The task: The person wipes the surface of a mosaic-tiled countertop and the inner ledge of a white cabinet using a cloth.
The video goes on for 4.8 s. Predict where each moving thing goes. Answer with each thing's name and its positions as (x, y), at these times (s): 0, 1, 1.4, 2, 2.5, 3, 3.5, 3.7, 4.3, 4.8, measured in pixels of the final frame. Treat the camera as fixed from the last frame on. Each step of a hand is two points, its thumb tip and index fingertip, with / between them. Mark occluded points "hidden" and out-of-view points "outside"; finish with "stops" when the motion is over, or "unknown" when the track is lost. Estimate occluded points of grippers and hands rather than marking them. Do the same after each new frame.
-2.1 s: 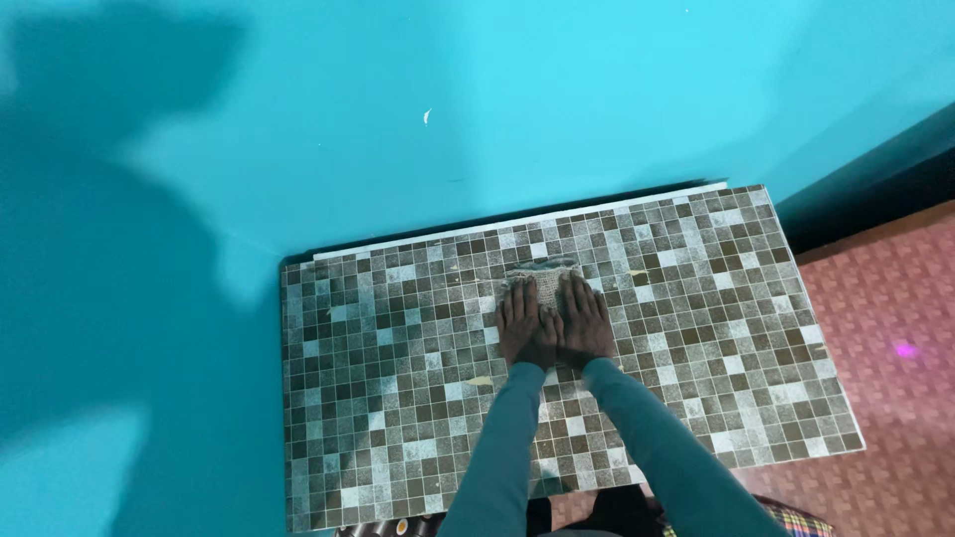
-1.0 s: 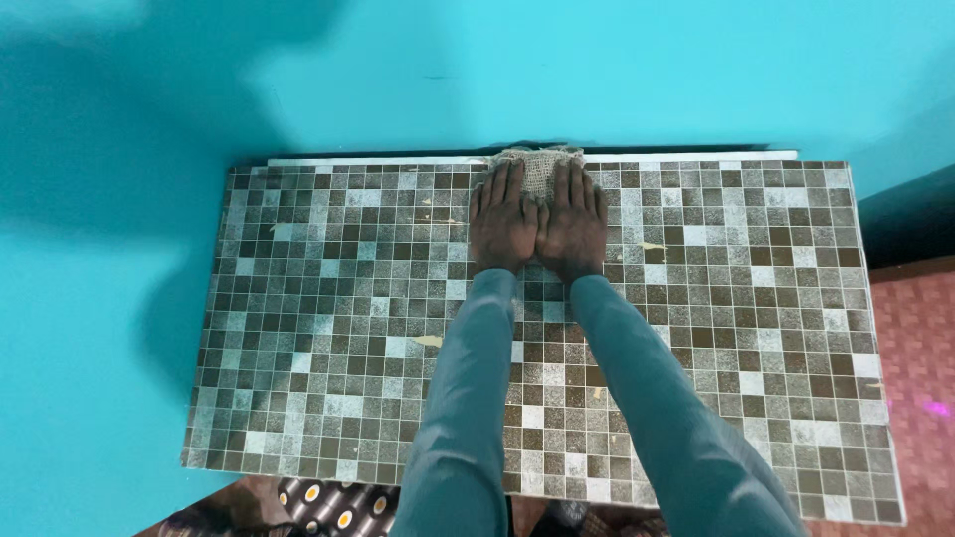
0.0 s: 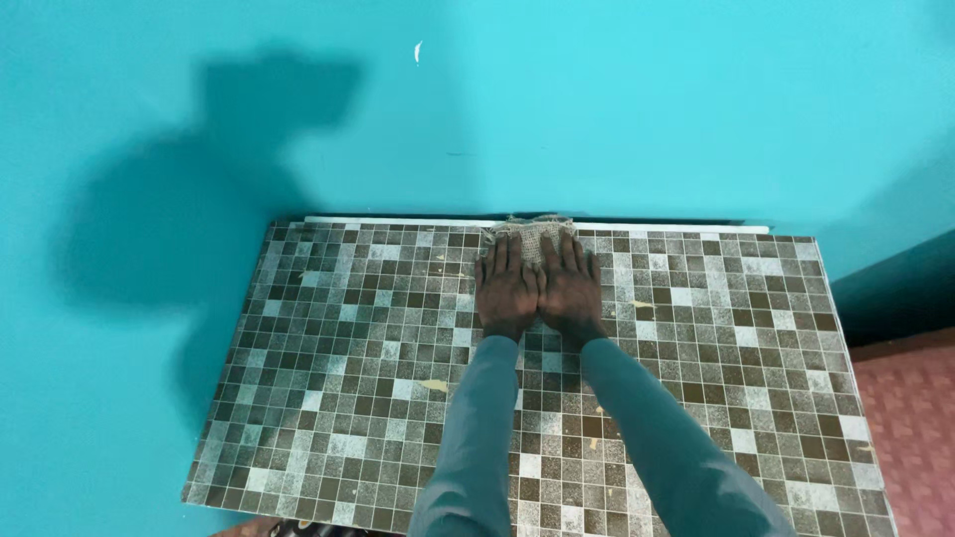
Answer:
beige fringed cloth: (534, 246) (533, 268) (534, 317) (524, 450) (524, 471) (526, 467) (529, 446) (525, 435) (508, 408) (492, 427)
left hand: (527, 264)/(512, 233) (526, 282)/(516, 250) (527, 341)/(515, 301) (522, 478)/(504, 430) (520, 505)/(506, 454) (535, 502)/(508, 451) (537, 478)/(508, 429) (528, 470)/(506, 421) (507, 456)/(501, 403) (488, 477)/(485, 419)
right hand: (535, 266)/(547, 235) (535, 287)/(549, 253) (535, 344)/(553, 306) (526, 491)/(541, 442) (532, 533)/(545, 469) (530, 530)/(546, 459) (535, 486)/(542, 438) (529, 477)/(539, 428) (503, 454)/(527, 403) (485, 469)/(513, 413)

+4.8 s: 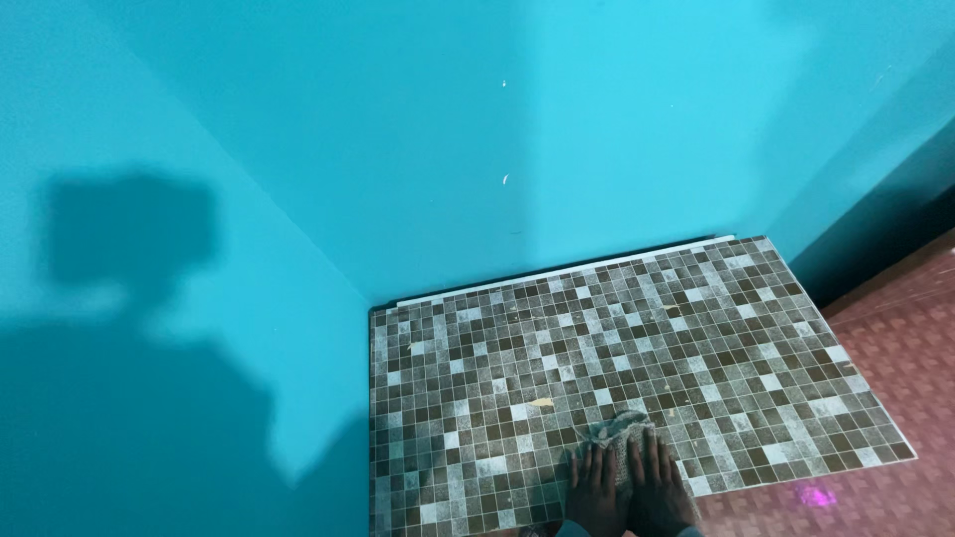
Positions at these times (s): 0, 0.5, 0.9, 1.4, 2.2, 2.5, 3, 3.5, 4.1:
beige fringed cloth: (618, 447) (619, 440) (625, 437) (634, 449) (601, 447) (508, 453) (373, 482) (373, 453) (375, 360)
left hand: (632, 488)/(610, 442) (632, 472)/(609, 432) (642, 473)/(606, 436) (670, 481)/(629, 454) (630, 456)/(581, 438) (531, 452)/(485, 447) (400, 473)/(356, 470) (399, 453)/(359, 440) (394, 364)/(363, 347)
right hand: (624, 484)/(630, 431) (623, 477)/(631, 424) (644, 486)/(636, 433) (678, 479)/(643, 438) (668, 507)/(638, 443) (618, 480)/(603, 422) (556, 470)/(568, 425) (562, 470)/(575, 430) (555, 463)/(573, 432)

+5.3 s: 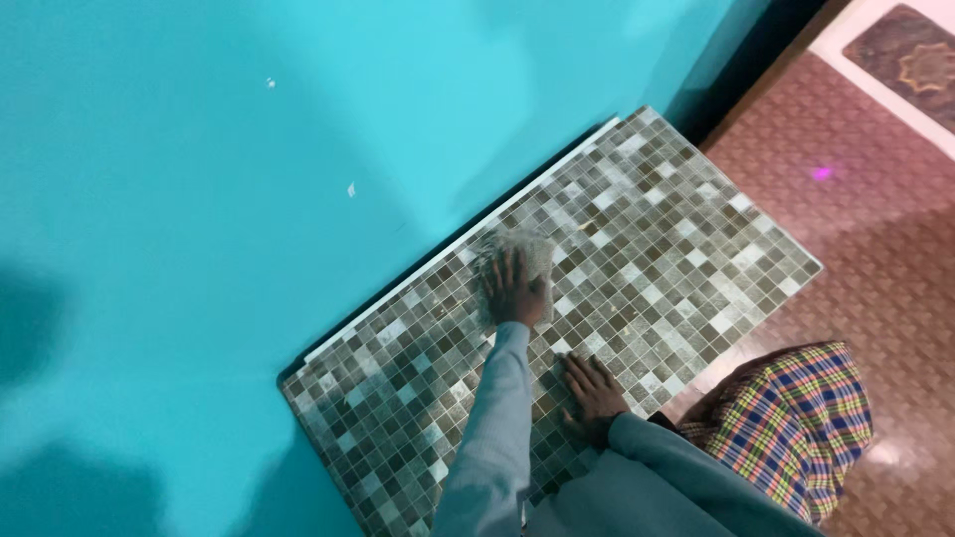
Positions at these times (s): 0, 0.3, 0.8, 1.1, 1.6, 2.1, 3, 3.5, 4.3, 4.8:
beige fringed cloth: (515, 272) (511, 271) (441, 325) (376, 427) (369, 459) (384, 446) (626, 261) (683, 164) (688, 169) (596, 248)
left hand: (543, 277)/(521, 246) (535, 277)/(511, 247) (466, 330)/(433, 309) (400, 421)/(360, 417) (397, 458)/(354, 459) (406, 439)/(368, 449) (647, 295)/(621, 285) (645, 305)/(621, 287) (597, 359)/(567, 342) (494, 440)/(463, 429)
right hand: (565, 414)/(568, 371) (560, 407)/(562, 362) (566, 417)/(567, 368) (575, 420)/(572, 372) (578, 413)/(575, 367) (596, 406)/(579, 368) (659, 298)/(634, 265) (681, 192)/(685, 161) (669, 194)/(678, 159) (576, 279)/(581, 250)

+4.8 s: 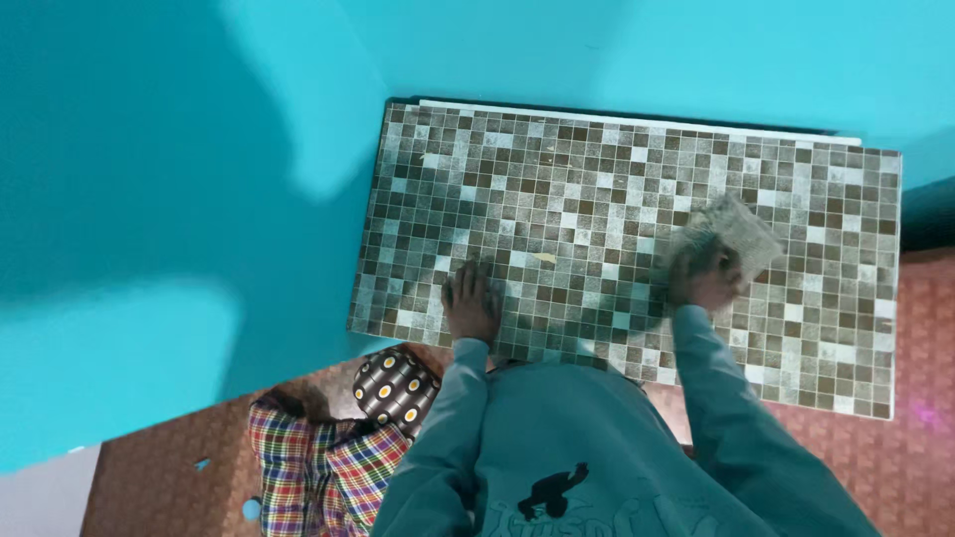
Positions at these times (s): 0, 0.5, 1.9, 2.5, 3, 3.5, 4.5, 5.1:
beige fringed cloth: (727, 245) (514, 252) (547, 291) (551, 318) (446, 301) (408, 292) (400, 276) (397, 281)
left hand: (496, 288)/(483, 259) (494, 293)/(479, 270) (504, 314)/(482, 297) (524, 343)/(497, 327) (456, 319)/(433, 305) (415, 301)/(394, 289) (404, 287)/(380, 272) (407, 291)/(383, 283)
right hand: (681, 251)/(712, 234) (500, 298)/(506, 264) (557, 334)/(541, 309) (570, 364)/(545, 342) (487, 340)/(461, 322) (439, 324)/(416, 304) (432, 310)/(409, 282) (433, 307)/(414, 280)

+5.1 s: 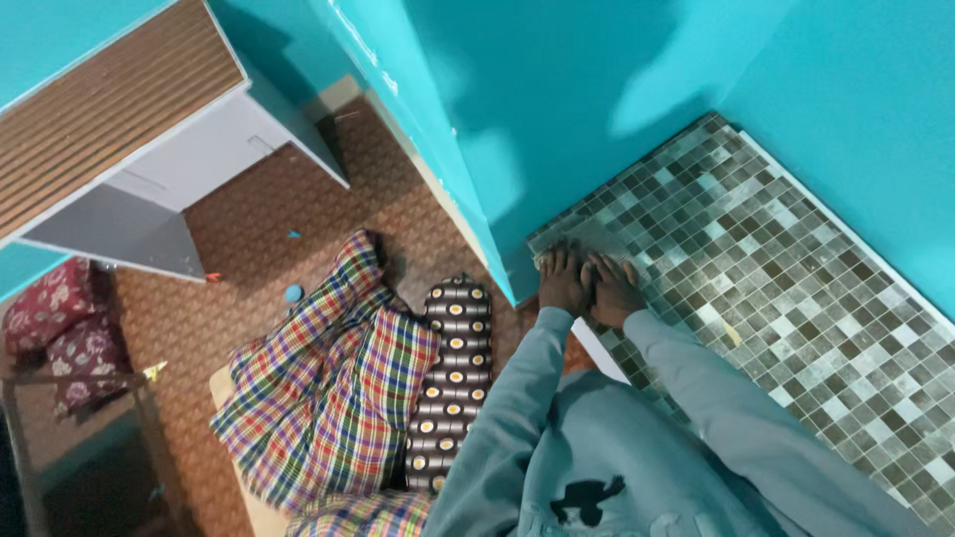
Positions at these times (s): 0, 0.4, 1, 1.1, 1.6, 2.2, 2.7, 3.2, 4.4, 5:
beige fringed cloth: (582, 254) (591, 277) (692, 351) (726, 372) (857, 513) (842, 507) (810, 488) outside outside outside
left hand: (587, 269)/(571, 245) (593, 294)/(575, 268) (687, 373)/(674, 335) (721, 397)/(710, 358) outside/(867, 507) (797, 500)/(837, 488) (758, 459)/(806, 461) outside outside outside
right hand: (586, 299)/(591, 266) (592, 319)/(592, 286) (663, 397)/(687, 358) (685, 435)/(716, 389) (788, 536)/(839, 522) (770, 503)/(822, 503) (743, 468)/(799, 476) outside outside outside

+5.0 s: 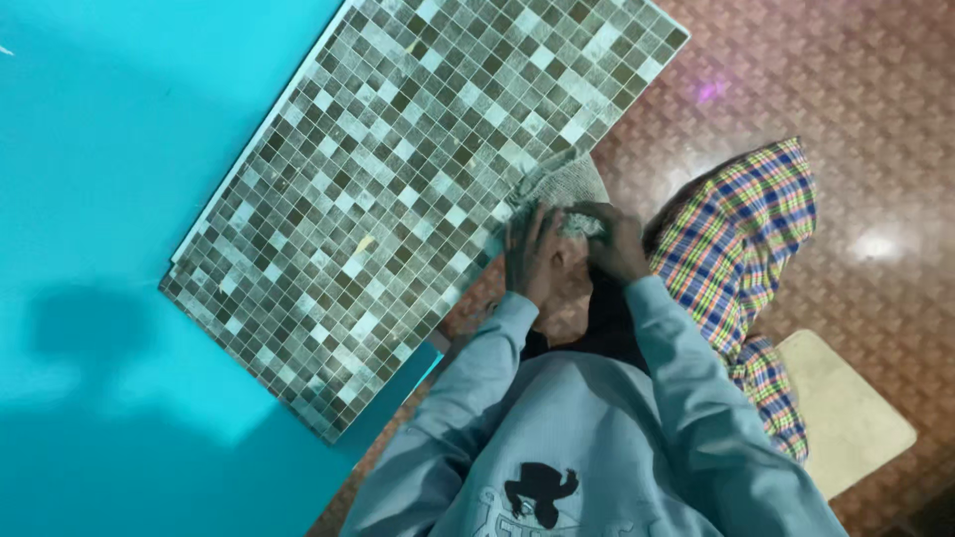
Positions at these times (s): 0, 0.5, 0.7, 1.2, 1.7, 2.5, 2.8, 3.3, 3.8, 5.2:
beige fringed cloth: (560, 191) (530, 359) (508, 332) (506, 277) (499, 229) (459, 191) (454, 175) (454, 177) (441, 217) (407, 280)
left hand: (554, 248)/(557, 206) (515, 363)/(515, 348) (499, 340)/(498, 329) (504, 284)/(505, 279) (489, 242)/(492, 230) (445, 203)/(445, 190) (438, 185)/(439, 172) (439, 183)/(439, 170) (430, 229)/(426, 217) (415, 289)/(400, 283)
right hand: (596, 240)/(575, 207) (548, 373)/(539, 354) (523, 341)/(519, 326) (522, 284)/(522, 280) (501, 247)/(502, 238) (480, 193)/(464, 186) (473, 175)/(463, 162) (471, 170)/(462, 159) (454, 216)/(432, 209) (432, 284)/(412, 281)

